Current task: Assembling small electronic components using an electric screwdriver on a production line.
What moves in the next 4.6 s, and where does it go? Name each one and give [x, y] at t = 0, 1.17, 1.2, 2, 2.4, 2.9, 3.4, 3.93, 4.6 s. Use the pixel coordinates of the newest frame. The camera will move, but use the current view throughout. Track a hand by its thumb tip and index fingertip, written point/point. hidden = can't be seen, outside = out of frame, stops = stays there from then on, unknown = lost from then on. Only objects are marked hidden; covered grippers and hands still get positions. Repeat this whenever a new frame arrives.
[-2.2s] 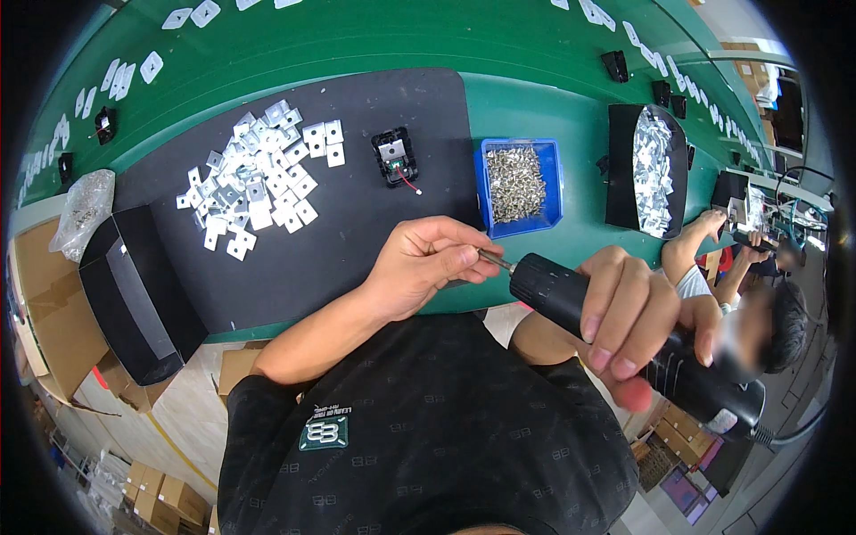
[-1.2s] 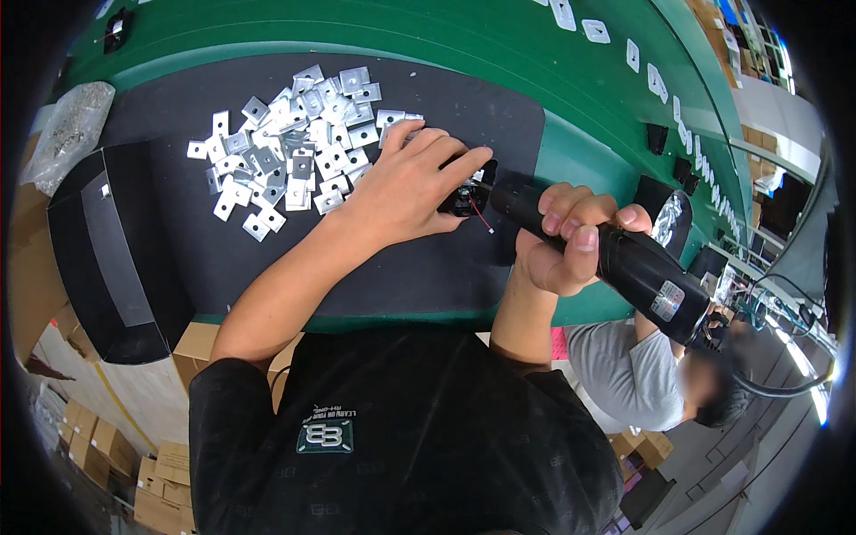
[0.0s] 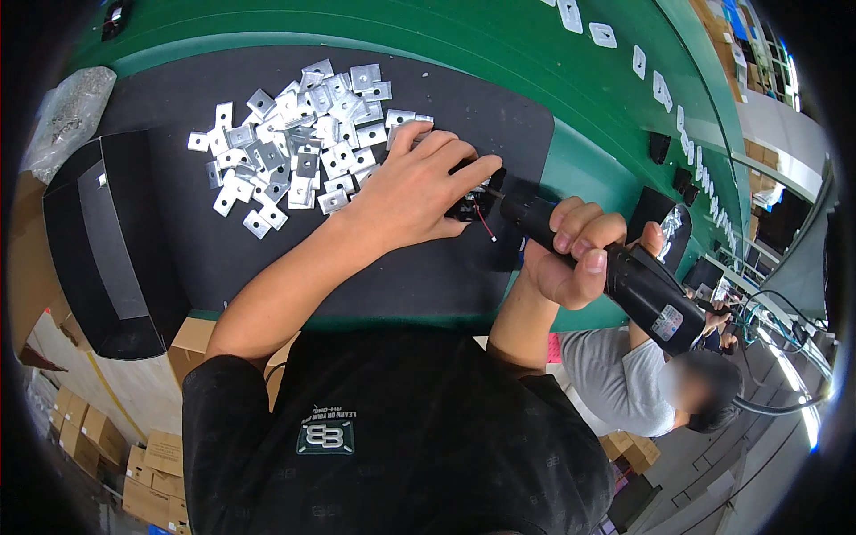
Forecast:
black electric screwdriver: [609, 265] [603, 264] [600, 264] [624, 365] [570, 287] [552, 290] [552, 274] [572, 267] [581, 271]
black plastic housing with circuit board: [475, 193] [476, 192] [475, 192] [465, 180] [491, 82] [512, 34] [497, 31] stops
black plastic housing with circuit board: [658, 147] [658, 147] [658, 147] [658, 147] [658, 147] [658, 147] [643, 136] [594, 150] [461, 189]
left hand: [455, 220]/[495, 163] [456, 219]/[496, 163] [456, 218]/[496, 163] [440, 202]/[477, 145] [471, 102]/[497, 36] [513, 50]/outside [623, 130]/[647, 104] [553, 135]/[601, 106] [396, 190]/[442, 122]
right hand: [592, 256]/[665, 221] [579, 248]/[616, 244] [573, 248]/[612, 244] [612, 358]/[648, 334] [552, 289]/[584, 275] [536, 298]/[574, 275] [533, 286]/[576, 261] [549, 283]/[588, 258] [559, 279]/[592, 269]

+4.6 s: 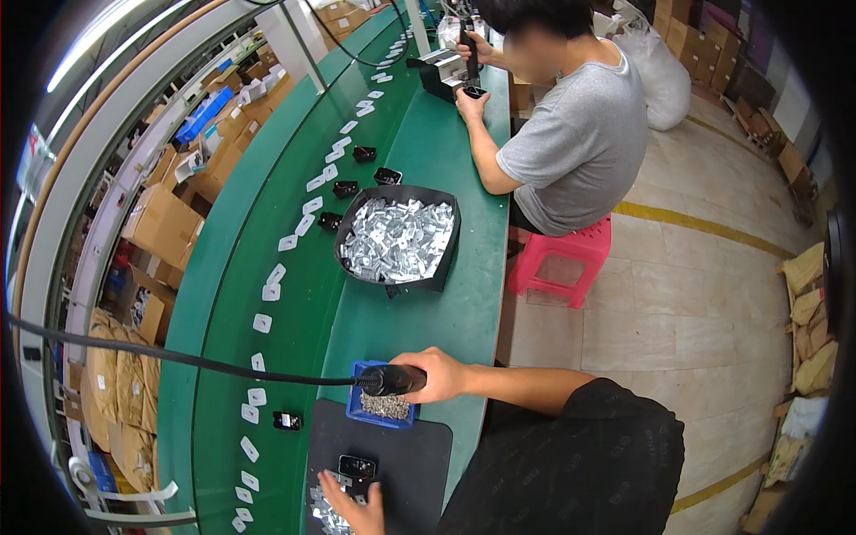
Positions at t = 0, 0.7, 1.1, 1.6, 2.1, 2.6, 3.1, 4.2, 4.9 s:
black electric screwdriver: [392, 380] [380, 329] [368, 335] [367, 343] [386, 344] [386, 350] [386, 346] [389, 372] [386, 399]
small square metal plate: hidden [382, 515] [390, 516] [395, 519] [362, 468] [360, 462] [362, 459] [350, 464] [350, 464]
left hand: [371, 486]/[325, 475] [392, 520]/[381, 513] [395, 523]/[384, 518] [397, 522]/[391, 523] [363, 473]/[356, 473] [359, 462]/[343, 463] [359, 466]/[344, 458] [397, 427]/[372, 419] [397, 440]/[384, 441]
right hand: [402, 397]/[388, 371] [378, 354]/[358, 312] [351, 362]/[342, 329] [351, 363]/[343, 329] [373, 359]/[362, 325] [374, 366]/[362, 332] [368, 363]/[360, 333] [388, 385]/[370, 344] [390, 406]/[365, 368]

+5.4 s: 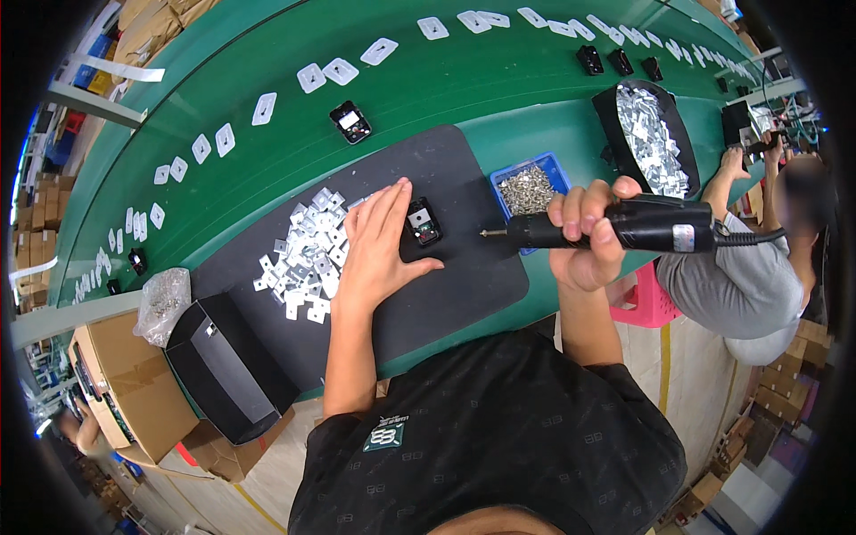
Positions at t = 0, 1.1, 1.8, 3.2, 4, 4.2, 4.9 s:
black electric screwdriver: [613, 226] [513, 197] [649, 222] [579, 185] [587, 193] [606, 192] [657, 219]
black plastic housing with circuit board: [423, 223] [431, 226] [418, 224] hidden [413, 102] stops
black plastic housing with circuit board: [590, 60] [590, 60] [590, 60] [590, 60] [491, 134] [429, 181] [411, 234]
small square metal plate: [420, 218] hidden [416, 216] hidden [410, 99] stops
left hand: [430, 261]/[410, 186] [445, 248]/[431, 195] [427, 247]/[413, 194] [541, 70]/[545, 33] [475, 164]/[470, 142] [432, 205]/[422, 188] [346, 260]/[328, 259]
right hand: [597, 228]/[621, 183] [446, 204]/[473, 178] [593, 211]/[632, 181] [570, 205]/[587, 167] [567, 205]/[579, 185] [576, 198]/[589, 178] [642, 204]/[659, 186]

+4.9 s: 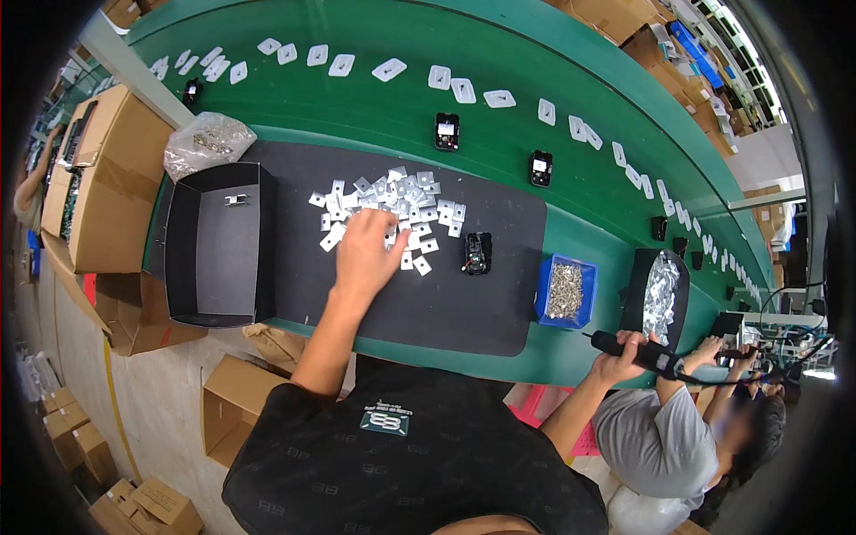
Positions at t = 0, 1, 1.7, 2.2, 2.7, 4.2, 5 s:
black electric screwdriver: [638, 352] [628, 294] [623, 288] [643, 306] [640, 334] [639, 319] [641, 322]
small square metal plate: hidden hidden [375, 246] [386, 252] [461, 249] [470, 248] [474, 247]
left hand: [406, 236]/[393, 224] [381, 260]/[379, 239] [367, 247]/[364, 239] [369, 253]/[369, 243] [446, 255]/[442, 246] [459, 253]/[458, 248] [461, 255]/[463, 232]
right hand: [634, 335]/[651, 330] [620, 277]/[640, 272] [604, 264]/[624, 263] [628, 283]/[649, 277] [640, 323]/[659, 310] [633, 306]/[652, 296] [633, 312]/[650, 297]

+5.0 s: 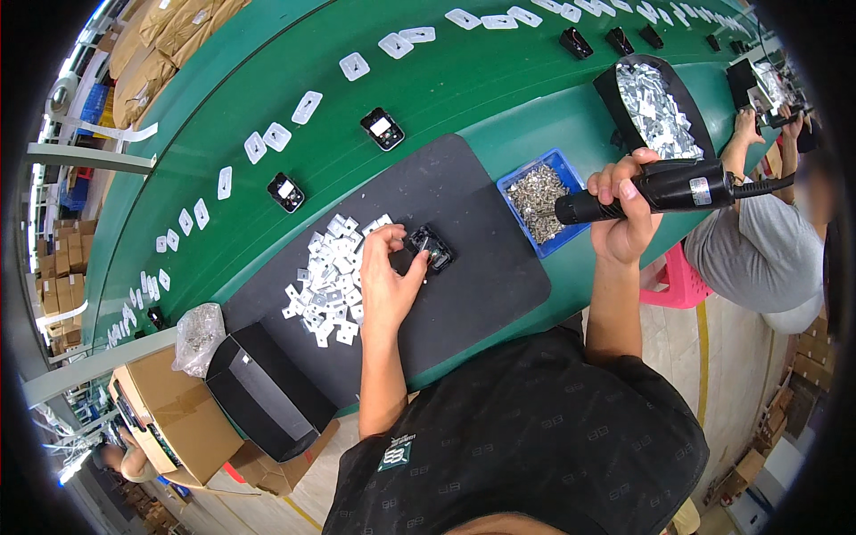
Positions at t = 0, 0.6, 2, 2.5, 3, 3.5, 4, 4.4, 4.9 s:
black electric screwdriver: [646, 191] [651, 195] [631, 237] [566, 217] [537, 219] [528, 220] [530, 220] [523, 228] [466, 226]
black plastic housing with circuit board: [429, 249] [429, 249] [429, 249] [438, 254] [448, 253] [451, 250] [450, 250] [446, 251] [413, 269]
small square metal plate: [423, 243] [430, 247] [426, 251] [433, 249] [449, 249] [450, 248] [452, 247] [449, 247] [442, 250]
small silver screw: hidden hidden [488, 276] [448, 254] hidden hidden hidden hidden hidden
left hand: [424, 254]/[406, 236] [423, 253]/[417, 233] [492, 282]/[487, 254] [446, 283]/[425, 227] [455, 268]/[432, 223] [454, 268]/[437, 233] [454, 267]/[439, 232] [454, 267]/[437, 233] [424, 272]/[410, 244]
right hand: [627, 189]/[637, 148] [629, 193]/[640, 152] [612, 263]/[620, 192] [513, 227]/[537, 178] [485, 228]/[509, 185] [476, 228]/[499, 191] [478, 231]/[498, 193] [468, 240]/[489, 216] [418, 257]/[417, 224]

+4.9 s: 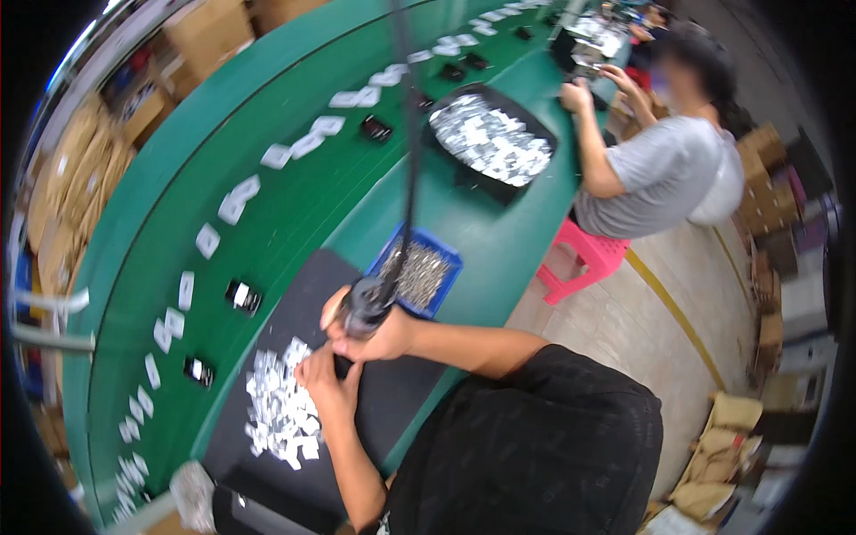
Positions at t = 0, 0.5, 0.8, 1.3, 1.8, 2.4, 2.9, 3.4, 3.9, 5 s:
black electric screwdriver: [364, 310] [352, 303] [422, 254] [507, 205] [505, 185] [439, 176] [443, 175] [438, 179] [438, 184] [445, 175]
black plastic housing with circuit board: [342, 364] [345, 358] [357, 350] [357, 349] [355, 347] [342, 345] [307, 266] [285, 222] stops
black plastic housing with circuit board: [376, 128] [376, 128] [376, 128] [376, 128] [376, 128] [376, 128] [376, 128] [376, 128] [386, 134] [354, 342]
small square metal plate: [360, 340] [359, 344] [359, 347] [358, 348] [357, 347] [346, 343] [309, 268] hidden hidden [300, 209]
left hand: [358, 364]/[334, 345] [364, 357]/[336, 345] [369, 361]/[340, 342] [364, 361]/[338, 339] [359, 361]/[336, 337] [348, 357]/[321, 339] [310, 281]/[285, 261] [281, 230]/[264, 203] [371, 153]/[355, 128] [361, 361]/[345, 321]
right hand: [337, 352]/[324, 324] [334, 351]/[318, 322] [381, 303]/[371, 256] [471, 212]/[479, 186] [471, 195]/[483, 175] [439, 204]/[438, 180] stops

